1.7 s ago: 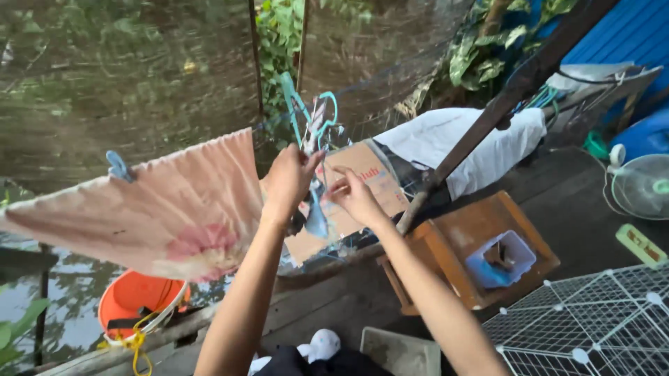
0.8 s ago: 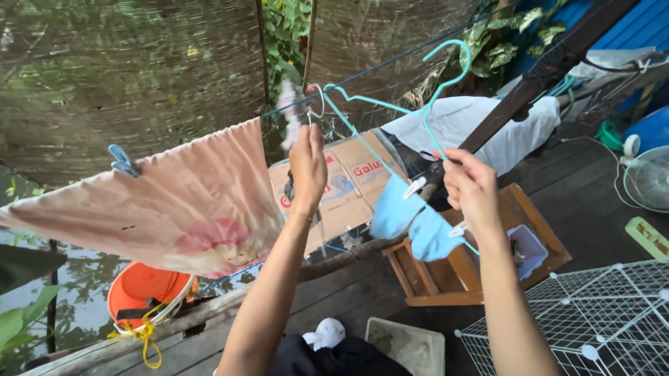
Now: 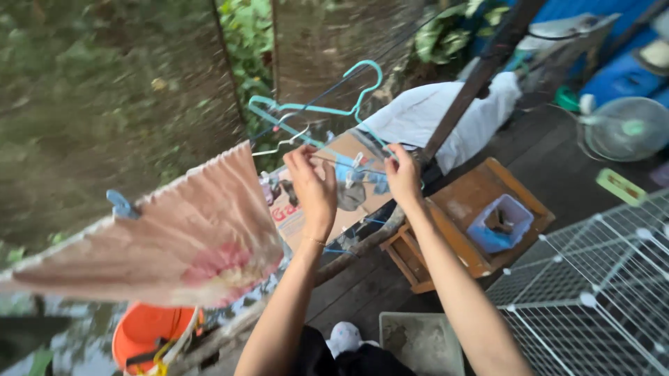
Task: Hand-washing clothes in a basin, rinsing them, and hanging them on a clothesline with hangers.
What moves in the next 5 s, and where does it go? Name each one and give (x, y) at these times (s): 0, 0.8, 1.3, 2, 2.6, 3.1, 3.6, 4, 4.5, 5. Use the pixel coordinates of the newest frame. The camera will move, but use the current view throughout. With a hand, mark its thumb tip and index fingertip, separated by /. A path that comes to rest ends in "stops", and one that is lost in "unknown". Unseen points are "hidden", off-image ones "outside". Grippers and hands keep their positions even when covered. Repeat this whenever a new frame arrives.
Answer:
left hand: (326, 161)/(312, 149) outside outside unknown
right hand: (387, 158)/(387, 147) outside unknown

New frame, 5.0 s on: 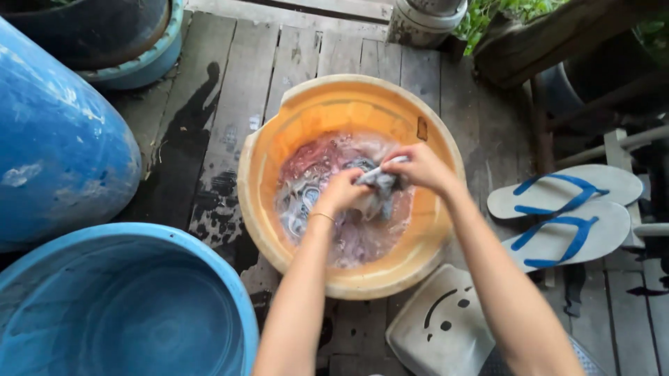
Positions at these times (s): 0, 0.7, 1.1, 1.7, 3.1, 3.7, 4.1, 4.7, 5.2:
gray and white garment: (378, 186) (353, 205) (370, 175) (344, 204) (369, 171) (366, 175) (362, 167) (362, 202) (347, 210)
left hand: (370, 190)/(369, 182) (337, 211)/(337, 206) (325, 181)/(332, 185) (328, 189)/(324, 179) (343, 159)/(355, 132) (326, 178)/(341, 167) (339, 142)/(355, 143) (358, 167)/(364, 180) (330, 204)/(328, 203)
right hand: (386, 168)/(384, 167) (368, 223)/(365, 216) (401, 148)/(392, 146) (357, 213)/(351, 203) (425, 151)/(410, 152) (413, 146)/(401, 146) (389, 155)/(381, 156) (366, 158)/(369, 170) (361, 211)/(359, 206)

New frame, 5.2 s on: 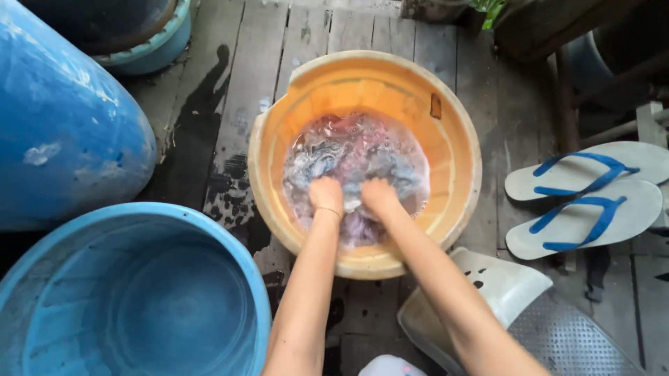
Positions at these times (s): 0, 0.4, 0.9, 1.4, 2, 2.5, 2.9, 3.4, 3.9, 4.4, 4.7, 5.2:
gray and white garment: (352, 196) (356, 164) (344, 152) (357, 191) (357, 190) (362, 146) (354, 134) (369, 136) (352, 151) (341, 200) (346, 216) (342, 137)
left hand: (334, 191)/(333, 190) (321, 148)/(325, 150) (330, 137)/(347, 141) (348, 153)/(360, 160) (344, 187)/(345, 176) (339, 133)/(348, 141) (322, 106)/(345, 101) (341, 118)/(356, 136) (348, 149)/(358, 158) (327, 198)/(320, 196) (325, 190)/(324, 191) (331, 161)/(341, 154)
right hand: (366, 198)/(364, 193) (379, 141)/(377, 153) (351, 150)/(355, 164) (354, 144)/(354, 158) (362, 203)/(363, 189) (378, 126)/(365, 130) (351, 177)/(344, 174) (361, 132)/(361, 143) (346, 142)/(350, 154) (343, 205)/(342, 203) (347, 209)/(348, 208) (347, 124)/(336, 89)

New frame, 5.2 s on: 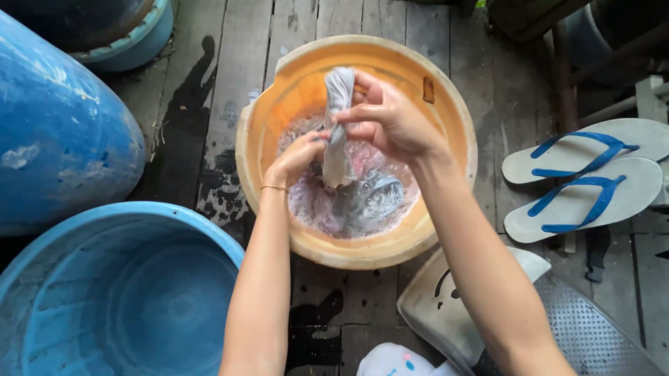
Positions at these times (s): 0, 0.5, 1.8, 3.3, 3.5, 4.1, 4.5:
gray and white garment: (338, 125) (355, 130) (333, 186) (361, 143) (352, 155) (337, 187) (348, 146)
left hand: (329, 151)/(338, 144) (334, 98)/(341, 102) (327, 151)/(327, 157) (353, 133)/(363, 143) (344, 141)/(357, 150) (328, 176)/(331, 167) (325, 144)/(334, 139)
right hand: (341, 111)/(329, 78) (371, 131)/(348, 132) (339, 186)/(326, 170) (362, 125)/(362, 140) (356, 120)/(357, 127) (345, 187)/(341, 178) (365, 131)/(362, 135)

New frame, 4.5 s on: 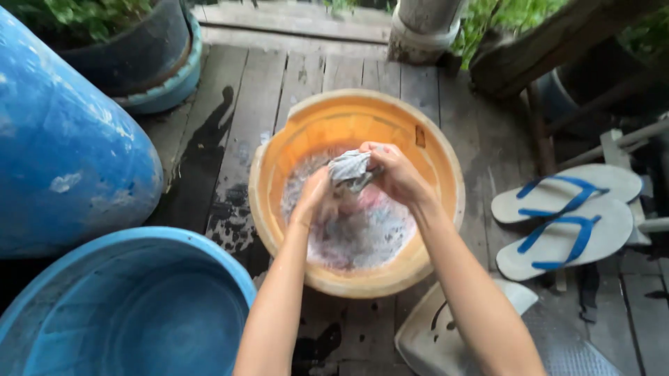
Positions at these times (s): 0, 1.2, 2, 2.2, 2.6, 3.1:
gray and white garment: (350, 172) (335, 191) (366, 178) (368, 175) (354, 166) (349, 206)
left hand: (329, 171)/(338, 166) (321, 179)/(321, 162) (332, 170)/(327, 176) (333, 150)/(336, 157) (317, 138)/(317, 141) (338, 224)/(335, 204)
right hand: (366, 159)/(363, 162) (353, 201)/(345, 185) (402, 161)/(398, 172) (408, 160)/(394, 162) (405, 154)/(397, 154) (356, 203)/(353, 197)

